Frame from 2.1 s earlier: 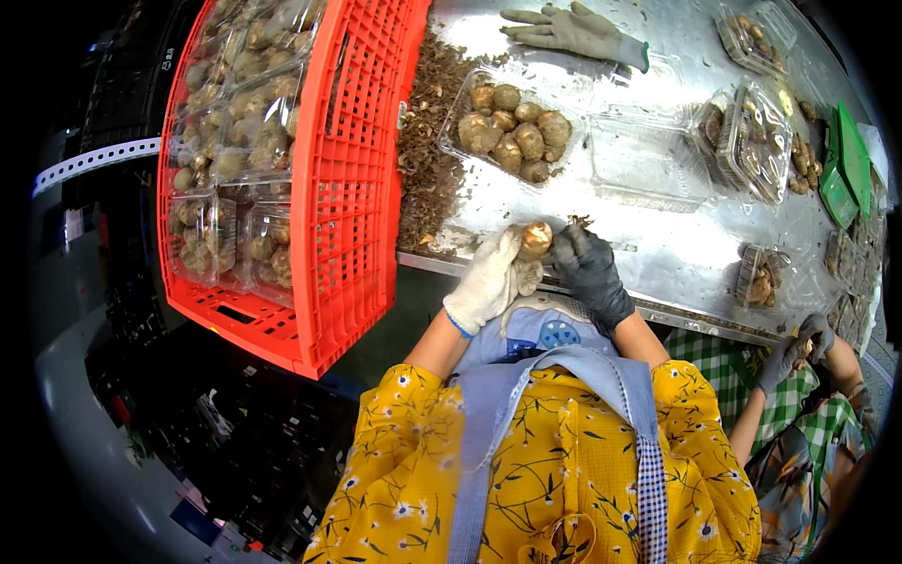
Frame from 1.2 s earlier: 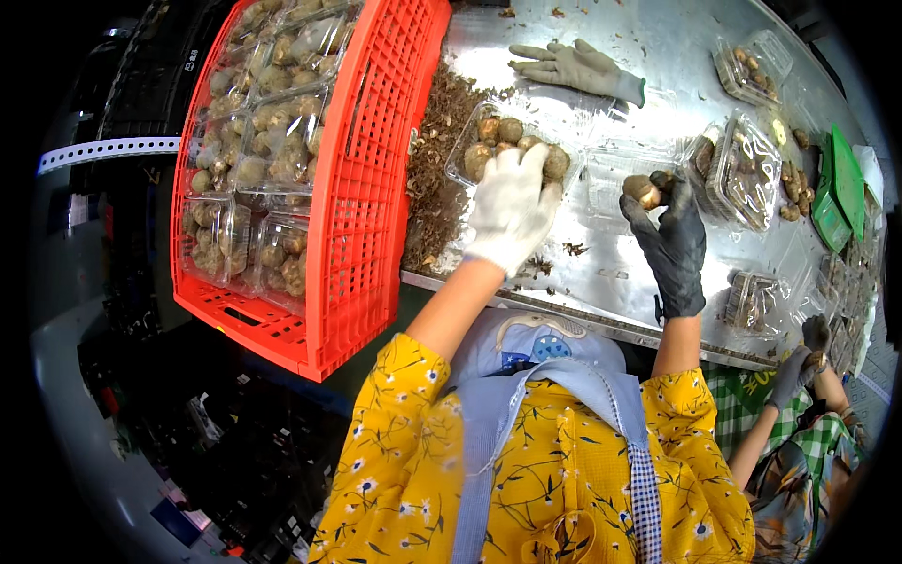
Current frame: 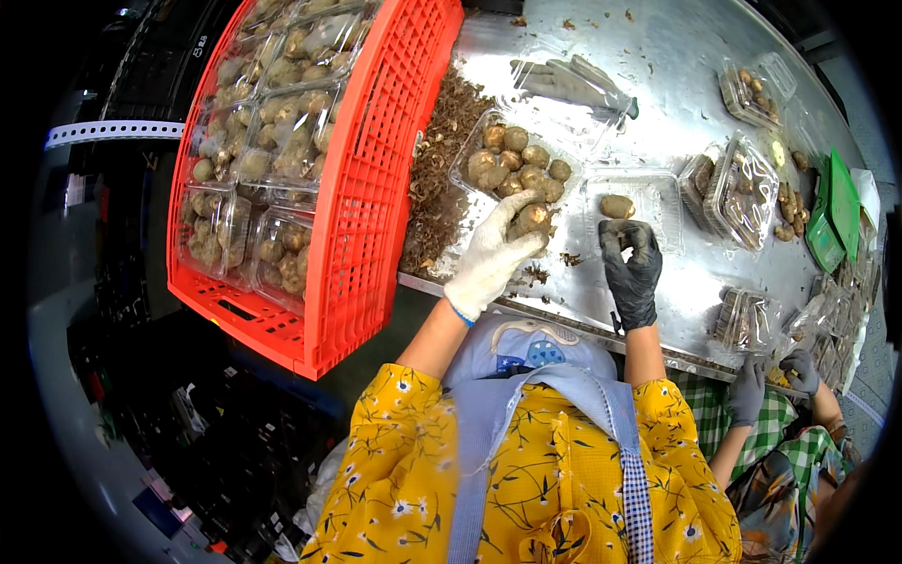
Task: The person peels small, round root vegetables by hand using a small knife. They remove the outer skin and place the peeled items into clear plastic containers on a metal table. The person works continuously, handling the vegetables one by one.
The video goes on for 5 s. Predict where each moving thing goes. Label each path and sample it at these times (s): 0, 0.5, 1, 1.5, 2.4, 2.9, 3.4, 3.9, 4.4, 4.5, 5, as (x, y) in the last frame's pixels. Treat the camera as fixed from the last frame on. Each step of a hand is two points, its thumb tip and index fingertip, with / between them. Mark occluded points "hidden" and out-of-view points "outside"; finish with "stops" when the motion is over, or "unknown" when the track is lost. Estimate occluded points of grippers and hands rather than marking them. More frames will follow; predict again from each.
elongated brown taro root: (530, 223) (525, 275) (526, 290) (526, 282) (502, 268) (510, 279) (513, 279) (517, 289) (508, 287) (493, 280) (501, 273)
small peeling knife: hidden (563, 261) (552, 269) (549, 265) (530, 264) stops
left hand: (541, 237)/(536, 195) (524, 299)/(535, 249) (513, 304)/(539, 262) (519, 304)/(533, 254) (509, 289)/(504, 242) (500, 285)/(520, 258) (507, 286)/(524, 259) (507, 309)/(526, 269) (507, 311)/(517, 263) (500, 306)/(504, 254) (502, 294)/(497, 247)
right hand: (605, 230)/(613, 229) (543, 292)/(537, 269) (538, 278)/(532, 276) (542, 267)/(532, 263) (523, 287)/(518, 271) (523, 283)/(520, 270) (524, 285)/(519, 272) (520, 294)/(517, 280) (531, 273)/(525, 268) (534, 274)/(534, 260) (528, 280)/(520, 258)

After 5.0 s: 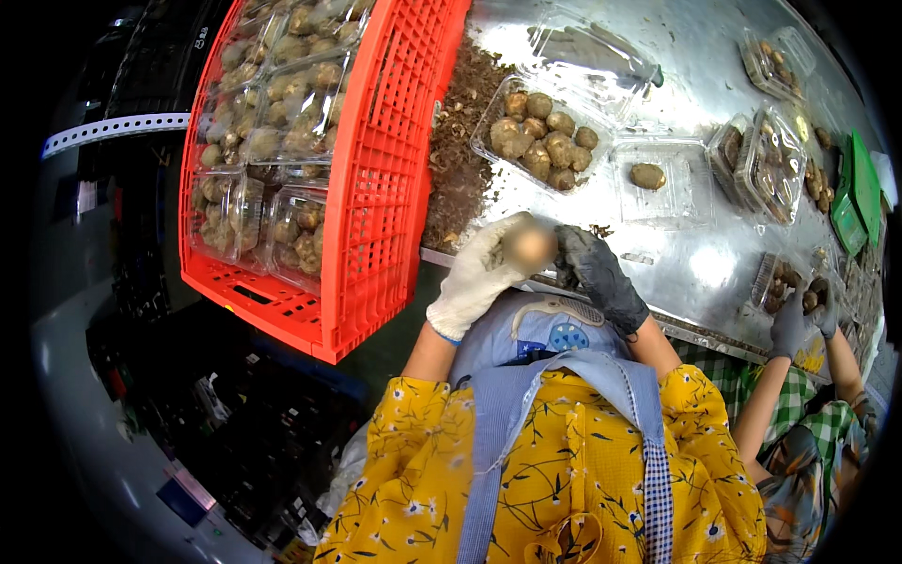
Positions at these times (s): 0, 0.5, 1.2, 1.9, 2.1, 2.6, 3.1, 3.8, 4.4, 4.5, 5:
elongated brown taro root: (528, 247) (520, 227) (638, 180) stops
taro root with pale cut end: hidden hidden hidden (549, 244) (551, 241) (546, 253) (551, 237) (549, 244) (542, 259) (535, 248) (523, 247)
small peeling knife: (561, 240) (557, 245) (557, 247) (571, 239) (576, 236) hidden hidden (574, 235) (566, 238) (567, 240) (543, 238)
left hand: (531, 269)/(524, 219) (526, 238)/(514, 196) (572, 165)/(555, 131) (554, 264)/(561, 210) (546, 258)/(552, 207) (544, 272)/(562, 222) (551, 251)/(537, 203) (537, 237)/(556, 214) (533, 264)/(546, 232) (527, 243)/(543, 220) (498, 239)/(517, 224)
right hand: (556, 254)/(548, 231) (550, 287)/(562, 266) (555, 270)/(560, 256) (555, 246)/(560, 233) (570, 235)/(563, 234) (560, 246)/(554, 254) (554, 251)/(555, 232) (564, 260)/(564, 239) (558, 261)/(548, 241) (562, 253)/(555, 237) (545, 245)/(541, 233)

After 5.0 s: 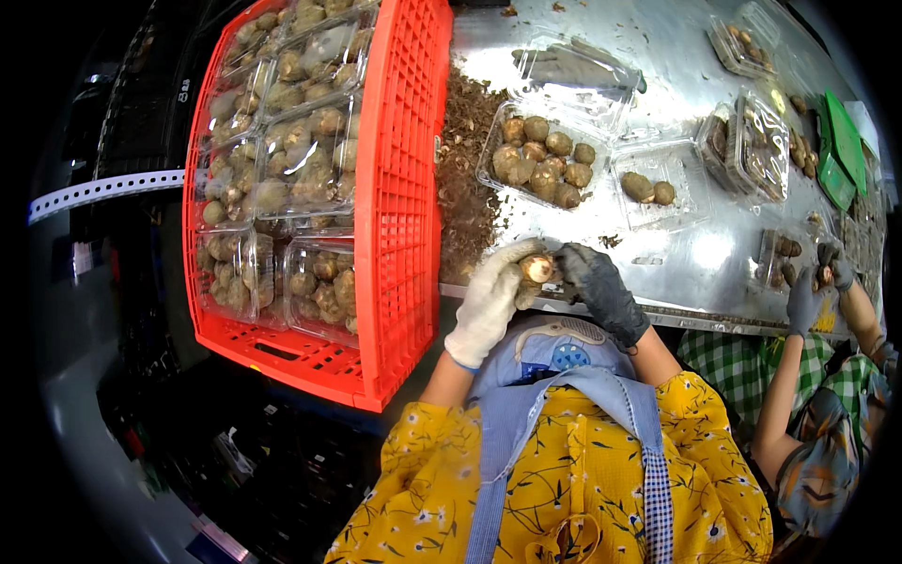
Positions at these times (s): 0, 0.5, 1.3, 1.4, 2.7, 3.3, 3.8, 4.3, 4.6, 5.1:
taro root with pale cut end: (536, 268) (532, 271) (526, 262) (528, 264) (660, 200) stops
tapered taro root: hidden hidden hidden hidden hidden (585, 220) (595, 248) (605, 276) (607, 280) (612, 287)
small peeling knife: (558, 258) (550, 265) (578, 258) (577, 260) (573, 265) (605, 232) (610, 234) (616, 237) (616, 240) (616, 245)
left hand: (518, 266)/(533, 249) (510, 266)/(528, 250) (533, 272)/(532, 245) (536, 274)/(535, 248) (555, 158)/(555, 138) (584, 242)/(563, 205) (593, 281)/(588, 230) (595, 291)/(604, 243) (589, 293)/(603, 253) (596, 298)/(609, 262)
right hand: (562, 264)/(555, 253) (551, 287)/(547, 272) (570, 284)/(571, 257) (570, 286)/(571, 258) (587, 279)/(573, 269) (605, 244)/(596, 243) (589, 261)/(589, 232) (616, 259)/(607, 241) (608, 286)/(612, 249) (612, 271)/(595, 243)

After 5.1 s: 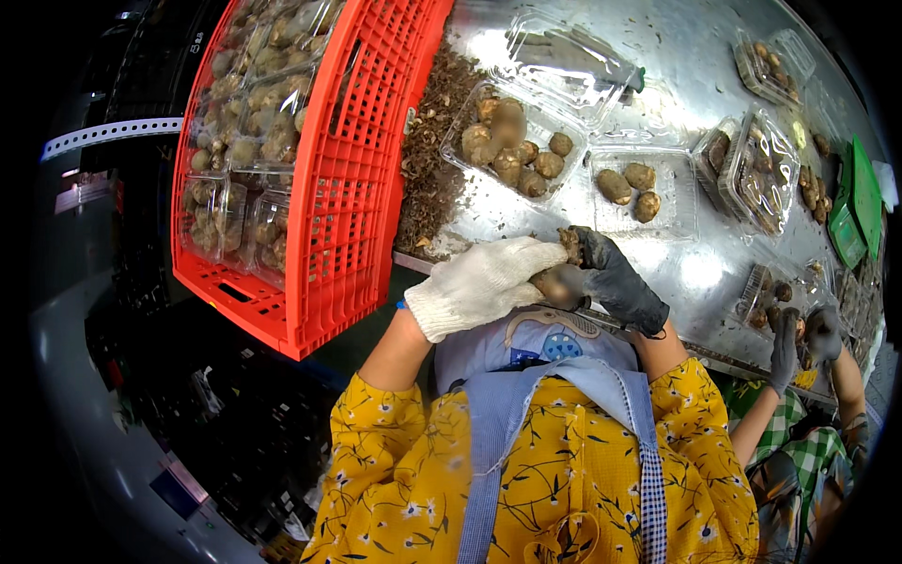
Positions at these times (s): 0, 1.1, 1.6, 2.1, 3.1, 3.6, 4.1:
tapered taro root: (555, 285) (540, 266) (535, 262) (537, 262) (625, 177) stops
round brown taro root: hidden hidden hidden hidden hidden (547, 165) (526, 247)
small peeling knife: (569, 241) (564, 249) (558, 249) (562, 245) (542, 250) (537, 250) (549, 238)
left hand: (534, 292)/(556, 257) (533, 282)/(547, 238) (529, 277)/(544, 236) (523, 277)/(538, 231) (561, 178)/(556, 156) (552, 189)/(545, 148) (531, 262)/(535, 213)
right hand: (558, 267)/(549, 235) (565, 258)/(565, 246) (552, 261)/(559, 250) (558, 247)/(557, 242) (544, 263)/(545, 258) (546, 261)/(542, 254) (546, 264)/(541, 235)

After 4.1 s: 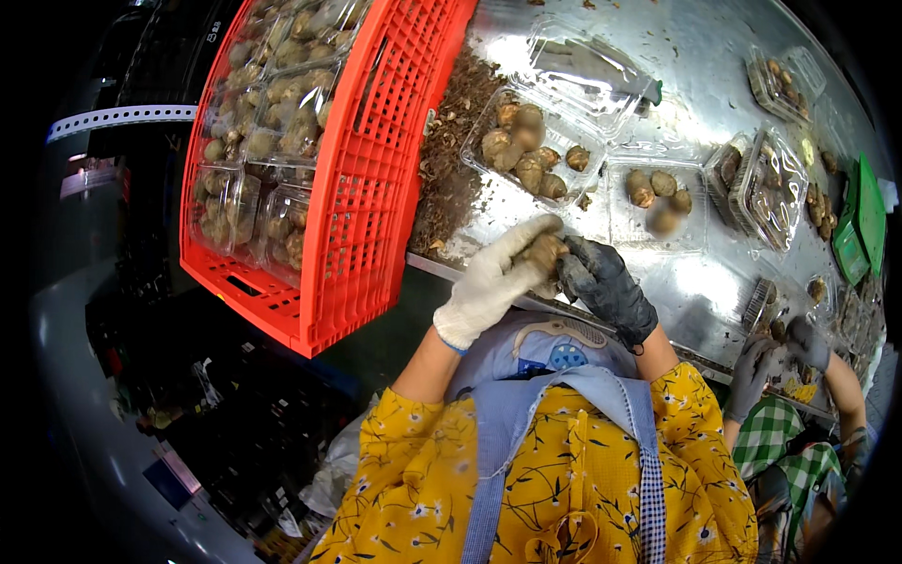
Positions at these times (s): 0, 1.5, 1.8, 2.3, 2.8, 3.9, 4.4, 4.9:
round brown taro root: (543, 254) (540, 249) (545, 268) (552, 276) (554, 283) (555, 267) (548, 243) (554, 234)
left hand: (547, 269)/(552, 221) (538, 271)/(541, 220) (538, 292)/(556, 240) (538, 290)/(574, 253) (544, 292)/(577, 253) (547, 283)/(551, 232) (537, 261)/(534, 214) (544, 247)/(534, 205)
right hand: (560, 271)/(556, 243) (559, 261)/(560, 257) (565, 281)/(559, 262) (559, 279)/(553, 272) (577, 278)/(575, 276) (568, 240)/(561, 250) (553, 260)/(548, 253) (569, 261)/(560, 238)

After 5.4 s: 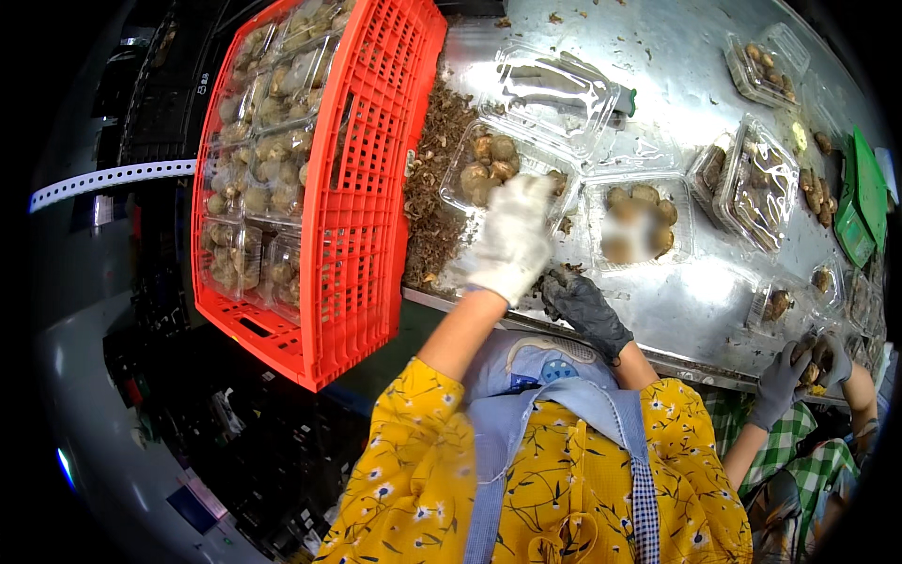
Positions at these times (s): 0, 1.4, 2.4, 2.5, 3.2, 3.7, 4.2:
oval brown taro root: hidden (517, 262) (530, 272) (527, 275) (530, 292) (531, 278) (535, 257)
small peeling knife: (547, 279) (550, 270) hidden hidden (558, 272) (556, 262) (555, 234)
left hand: (530, 215)/(542, 188) (525, 282)/(521, 235) (530, 289)/(533, 240) (529, 292)/(530, 243) (521, 307)/(538, 264) (529, 288)/(533, 243) (523, 264)/(527, 237)
right hand: (542, 289)/(537, 277) (555, 268)/(550, 250) (547, 273)/(540, 253) (551, 275)/(539, 252) (547, 282)/(539, 280) (555, 259)/(545, 258) (541, 269)/(545, 247)

